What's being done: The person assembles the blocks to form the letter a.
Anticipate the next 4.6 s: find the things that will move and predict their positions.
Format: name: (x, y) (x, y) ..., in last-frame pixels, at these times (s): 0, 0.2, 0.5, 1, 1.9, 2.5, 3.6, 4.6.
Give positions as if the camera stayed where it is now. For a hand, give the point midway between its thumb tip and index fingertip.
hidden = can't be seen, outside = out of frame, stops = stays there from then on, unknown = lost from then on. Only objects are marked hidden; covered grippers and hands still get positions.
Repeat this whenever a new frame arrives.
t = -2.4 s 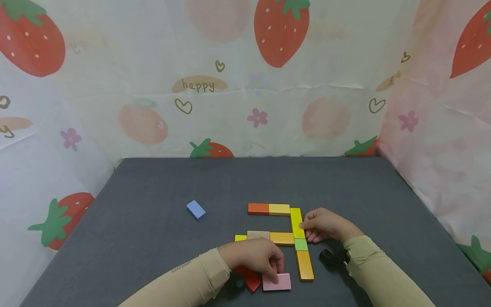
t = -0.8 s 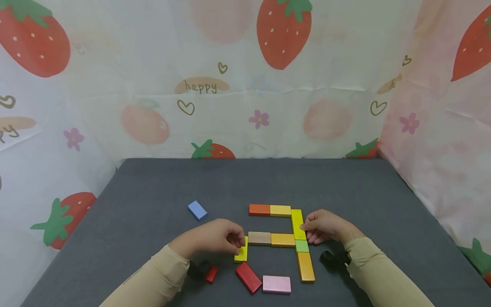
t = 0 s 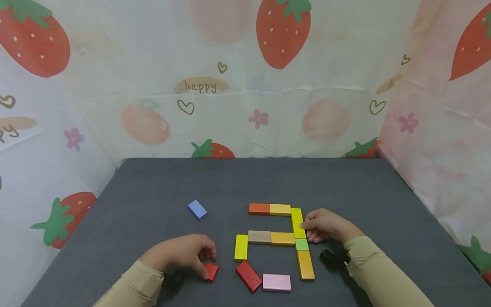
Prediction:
small red square block: (210, 272) (210, 272) (211, 272) (210, 273) (249, 250) (283, 260) (300, 285) (301, 287)
left hand: (211, 260) (209, 263) (211, 263) (211, 264) (247, 245) (277, 251) (292, 270) (274, 273)

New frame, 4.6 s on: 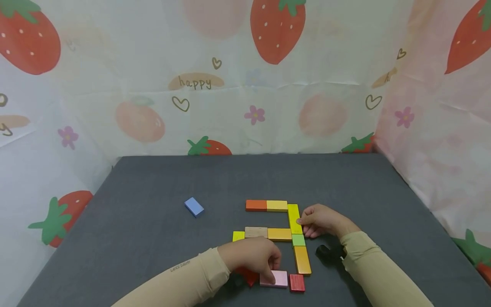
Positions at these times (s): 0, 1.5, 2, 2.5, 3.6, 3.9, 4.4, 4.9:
left hand: (270, 269) (287, 275) (287, 277) (286, 276) (273, 276) (261, 269) (243, 265) (241, 262)

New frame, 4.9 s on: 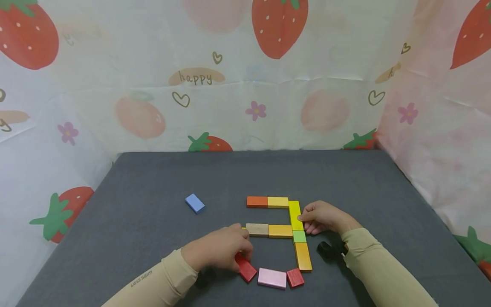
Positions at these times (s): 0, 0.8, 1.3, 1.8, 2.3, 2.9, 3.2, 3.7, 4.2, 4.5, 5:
left hand: (242, 259) (236, 233) (241, 247) (241, 255) (239, 232) (240, 234) (239, 231) (205, 199) (192, 197) (195, 199) (198, 199)

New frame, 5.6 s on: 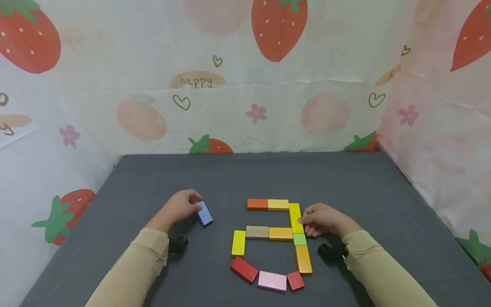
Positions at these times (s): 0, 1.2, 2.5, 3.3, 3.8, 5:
blue rectangular block: (203, 212) (278, 232) (319, 281) (321, 285) (322, 286) (321, 290)
left hand: (202, 201) (268, 222) (306, 265) (305, 269) (307, 271) (295, 258)

